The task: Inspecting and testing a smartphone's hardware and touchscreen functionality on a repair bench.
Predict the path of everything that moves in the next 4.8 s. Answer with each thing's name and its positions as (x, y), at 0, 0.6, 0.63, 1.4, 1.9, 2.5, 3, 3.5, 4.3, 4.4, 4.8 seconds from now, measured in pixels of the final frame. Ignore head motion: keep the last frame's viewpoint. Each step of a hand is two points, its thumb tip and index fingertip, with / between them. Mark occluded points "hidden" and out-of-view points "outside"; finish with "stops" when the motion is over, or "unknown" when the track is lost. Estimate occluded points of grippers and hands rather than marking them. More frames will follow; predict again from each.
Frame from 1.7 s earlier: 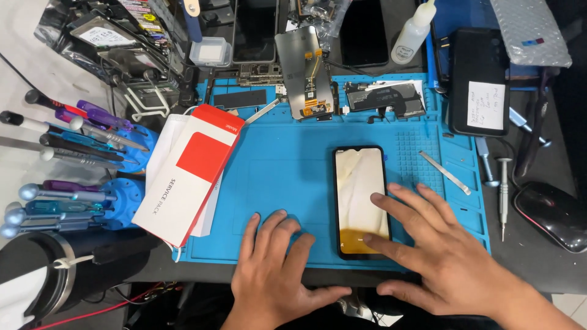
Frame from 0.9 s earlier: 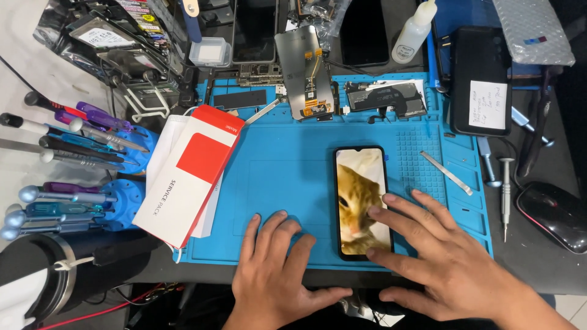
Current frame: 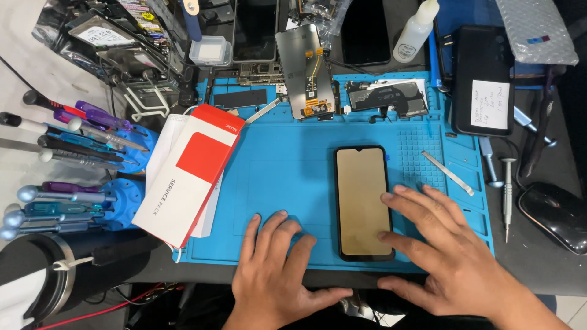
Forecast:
right hand: (379, 285)/(379, 240) (373, 290)/(371, 242) (373, 290)/(371, 245) (378, 284)/(379, 242) (378, 277)/(383, 230) (381, 270)/(386, 228) (351, 271)/(348, 197) (358, 269)/(360, 202) (360, 278)/(363, 222) (362, 275)/(366, 222) (358, 283)/(356, 233)

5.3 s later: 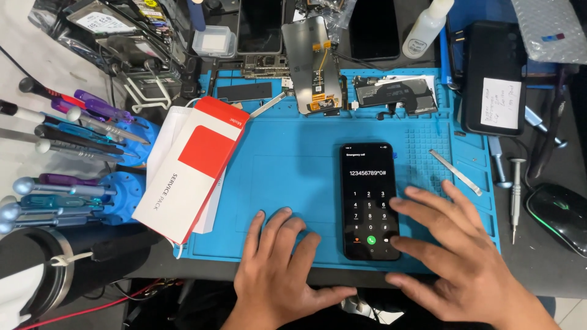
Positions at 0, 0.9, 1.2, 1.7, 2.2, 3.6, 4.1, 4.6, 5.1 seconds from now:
left hand: (356, 289)/(314, 241) (357, 287)/(314, 241) (358, 286)/(315, 240) (358, 286)/(316, 242) (359, 288)/(314, 242) (357, 286)/(314, 242) (358, 286)/(314, 242) (361, 289)/(318, 238) (368, 292)/(346, 237)
right hand: (389, 281)/(393, 246) (392, 282)/(402, 265) (393, 283)/(403, 266) (381, 282)/(386, 213) (383, 283)/(386, 228) (448, 233)/(431, 232) (447, 235)/(430, 235) (449, 229)/(440, 217) (402, 263)/(397, 238)

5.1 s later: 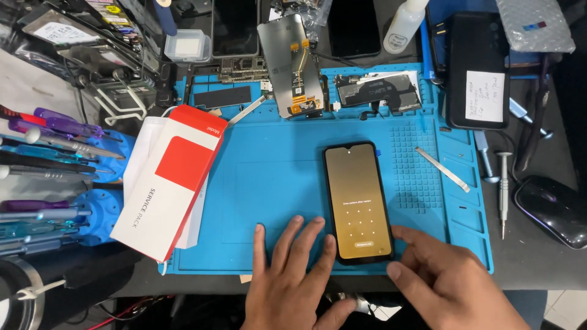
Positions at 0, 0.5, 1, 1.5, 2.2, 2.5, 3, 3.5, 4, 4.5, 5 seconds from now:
left hand: (356, 298)/(333, 242) (356, 299)/(337, 239) (321, 228)/(334, 197) (324, 229)/(337, 204) (330, 237)/(343, 213) (328, 230)/(340, 209) (328, 224)/(343, 209) (328, 224)/(340, 202) stops
right hand: (391, 265)/(386, 239) (403, 233)/(385, 203) (403, 238)/(390, 215) (404, 237)/(389, 219) (408, 240)/(393, 221) (408, 241)/(390, 220) (410, 244)/(390, 216) (387, 265)/(384, 207) (374, 264)/(376, 207) (365, 268)/(368, 212) (386, 258)/(366, 222)

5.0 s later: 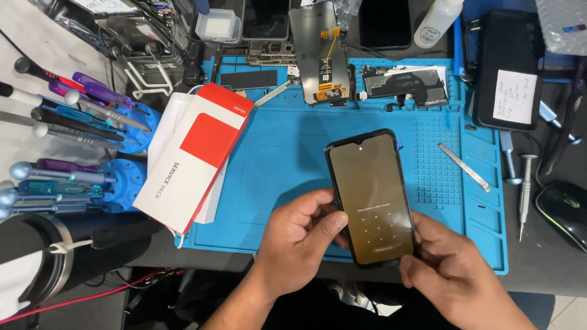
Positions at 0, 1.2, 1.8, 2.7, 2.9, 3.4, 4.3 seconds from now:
black smartphone with three rear cameras: (371, 198) (372, 199) (374, 200) (330, 228) (333, 226) (362, 219) (372, 229)
left hand: (345, 215)/(357, 199) (345, 211)/(358, 190) (344, 212)/(359, 191) (346, 282)/(350, 190) (346, 282)/(351, 187) (353, 259)/(330, 156) (336, 261)/(324, 185)
right hand: (400, 257)/(382, 219) (402, 266)/(376, 213) (401, 270)/(383, 223) (367, 277)/(385, 211) (375, 275)/(398, 201) (402, 269)/(452, 189) (409, 225)/(419, 190)

